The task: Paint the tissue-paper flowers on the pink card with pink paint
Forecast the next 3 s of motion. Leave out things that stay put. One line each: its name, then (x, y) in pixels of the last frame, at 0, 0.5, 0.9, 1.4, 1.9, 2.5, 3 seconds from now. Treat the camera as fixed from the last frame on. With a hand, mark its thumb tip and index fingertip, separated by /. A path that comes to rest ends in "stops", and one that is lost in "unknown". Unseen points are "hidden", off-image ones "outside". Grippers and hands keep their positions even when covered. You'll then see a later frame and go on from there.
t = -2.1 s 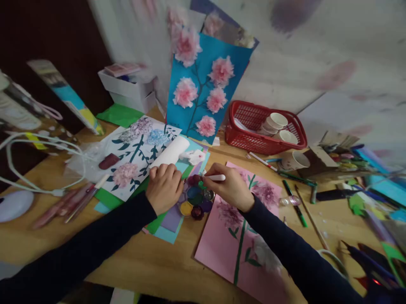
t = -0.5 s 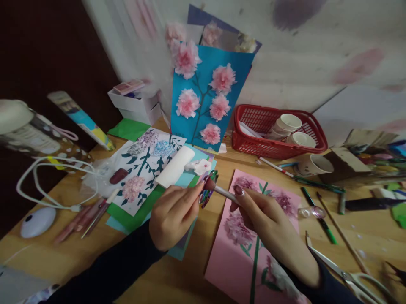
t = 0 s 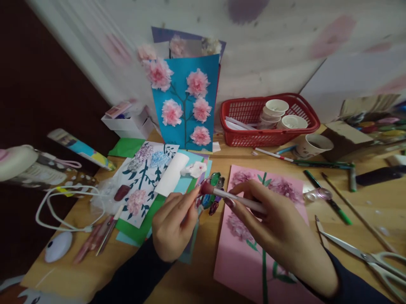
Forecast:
flower-shaped multicolor paint palette: (211, 193) (217, 198) (218, 199) (200, 194) (202, 192) (204, 191) (221, 192)
pale-handled brush with dark pink bristles: (232, 198) (233, 197) (230, 196) (380, 277) (351, 295) (345, 283) (367, 300)
left hand: (191, 202)/(203, 187) (193, 204)/(208, 189) (195, 202)/(206, 189) (187, 188)/(188, 181) unknown
right hand: (232, 201)/(237, 208) (238, 200)/(232, 199) (244, 203)/(231, 202) (368, 261)/(377, 280) (347, 289)/outside (322, 265)/(340, 296) (328, 273)/outside

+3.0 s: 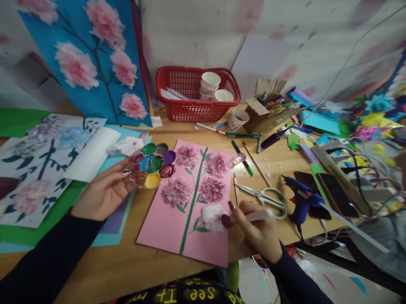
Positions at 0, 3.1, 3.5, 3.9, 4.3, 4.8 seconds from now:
flower-shaped multicolor paint palette: (151, 163) (181, 193) (178, 186) (171, 180) (177, 180) (172, 180)
pale-handled brush with dark pink bristles: (246, 217) (237, 174) stops
round pink sponge dauber with clear handle: (239, 158) (205, 175) (208, 174) (231, 172) (186, 177) (201, 182)
left hand: (129, 173)/(135, 157) (169, 225)/(172, 191) (167, 220)/(172, 191) (166, 209)/(170, 176) (176, 212)/(172, 165) (164, 203)/(164, 168)
right hand: (228, 208)/(235, 225) (201, 184)/(213, 172) (209, 180)/(221, 168) (241, 167)/(233, 165) (188, 185)/(188, 171) (203, 184)/(208, 170)

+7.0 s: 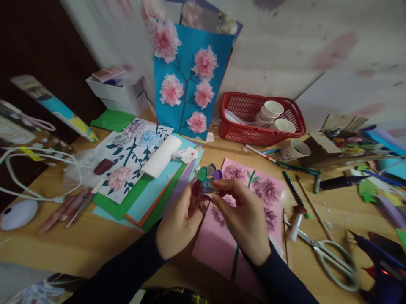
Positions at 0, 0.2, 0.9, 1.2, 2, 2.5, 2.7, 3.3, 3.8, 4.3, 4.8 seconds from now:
flower-shaped multicolor paint palette: (207, 182) (210, 188) (208, 185) (205, 186) (196, 182) (198, 177) stops
round pink sponge dauber with clear handle: (204, 188) (221, 192) (206, 190) (202, 193) (260, 194) (251, 196) (254, 201) (264, 207) (268, 207) (262, 206) (261, 202)
left hand: (203, 204)/(203, 179) (206, 204)/(209, 183) (203, 206)/(203, 181) (199, 209)/(197, 183) (183, 176)/(186, 164) (238, 213)/(233, 195) (241, 203)/(242, 207) (232, 207)/(248, 213) (193, 177)/(204, 183) (243, 207)/(255, 207) (238, 201)/(249, 208)
right hand: (214, 195)/(217, 189) (228, 203)/(233, 197) (217, 197)/(220, 192) (210, 197)/(210, 194) (264, 197)/(251, 198) (259, 200)/(247, 194) (266, 207)/(255, 199) (277, 213)/(267, 206) (277, 212)/(265, 207) (274, 211)/(263, 203) (273, 209)/(264, 202)

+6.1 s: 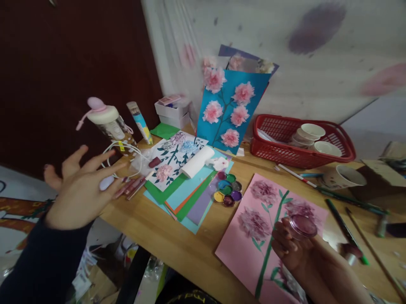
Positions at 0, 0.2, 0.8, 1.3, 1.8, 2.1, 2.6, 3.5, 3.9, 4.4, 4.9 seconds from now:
round pink sponge dauber with clear handle: (303, 226) (295, 226) (285, 215) (283, 216) (266, 209) (240, 195) (228, 194) (227, 197) (246, 182) (259, 185) (264, 188)
left hand: (123, 173)/(128, 161) (145, 181)/(152, 175) (142, 158)/(148, 155) (151, 181)/(155, 179) (183, 176)/(182, 166) (220, 208)/(225, 164) (228, 205)/(222, 167) (227, 205)/(225, 171) (226, 208)/(224, 170) (230, 205)/(218, 163) (217, 168)/(223, 158)
right hand: (305, 230)/(296, 229) (296, 231)/(287, 226) (284, 218)/(278, 219) (280, 213)/(277, 217) (271, 207)/(265, 209) (246, 199)/(245, 191) (232, 195)/(225, 191) (226, 192)/(222, 192) (246, 174)/(243, 180) (259, 174)/(251, 181) (268, 176)/(264, 186)

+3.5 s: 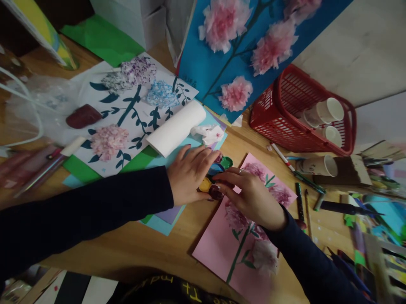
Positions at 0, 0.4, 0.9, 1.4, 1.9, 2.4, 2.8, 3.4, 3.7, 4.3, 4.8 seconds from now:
round pink sponge dauber with clear handle: (217, 191) (252, 177) (269, 185) (281, 195) (228, 157) (223, 155) (221, 157) (221, 157) (222, 156) (221, 157) (220, 162)
left hand: (212, 195)/(220, 153) (210, 197)/(220, 152) (224, 210)/(222, 147) (216, 154)/(236, 142) (210, 133)/(206, 139) (214, 132)/(207, 139) (207, 134)/(203, 138) (203, 138)/(200, 139) (203, 125)/(204, 131) (222, 248)/(229, 125) (200, 161)/(195, 164)
right hand: (218, 184)/(210, 181) (258, 168)/(245, 171) (276, 171)/(256, 174) (296, 182)/(276, 187) (236, 159)/(230, 154) (230, 155)/(226, 150) (223, 158)/(219, 155) (222, 159)/(218, 156) (224, 156)/(221, 152) (224, 157)/(220, 154) (224, 164)/(218, 162)

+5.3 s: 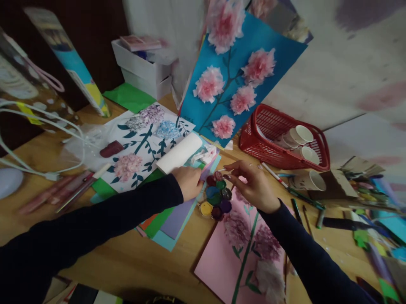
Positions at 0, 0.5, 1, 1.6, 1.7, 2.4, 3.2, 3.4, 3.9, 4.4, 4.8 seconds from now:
flower-shaped multicolor paint palette: (215, 196) (215, 198) (215, 197) (215, 183) (214, 185) (212, 184) (214, 183) (214, 184) (215, 183) (229, 189) (229, 189)
round pink sponge dauber with clear handle: (221, 175) (214, 179) (213, 178) (339, 237) (347, 256) (312, 299) (314, 298) (303, 302) outside (289, 302) outside
left hand: (202, 180)/(197, 181) (201, 180)/(198, 180) (201, 181)/(198, 181) (200, 177)/(194, 179) (201, 177)/(194, 179) (197, 177)/(191, 177) (200, 178)/(192, 177) (201, 178)/(193, 177) (202, 178)/(192, 178) outside (248, 296)/(253, 299)
right hand: (226, 176)/(223, 171) (217, 180)/(214, 176) (218, 180)/(217, 176) (344, 220)/(320, 227) (370, 248)/(348, 250) (317, 286)/(317, 303) (306, 279)/(312, 298) (299, 296)/(303, 303) outside outside outside

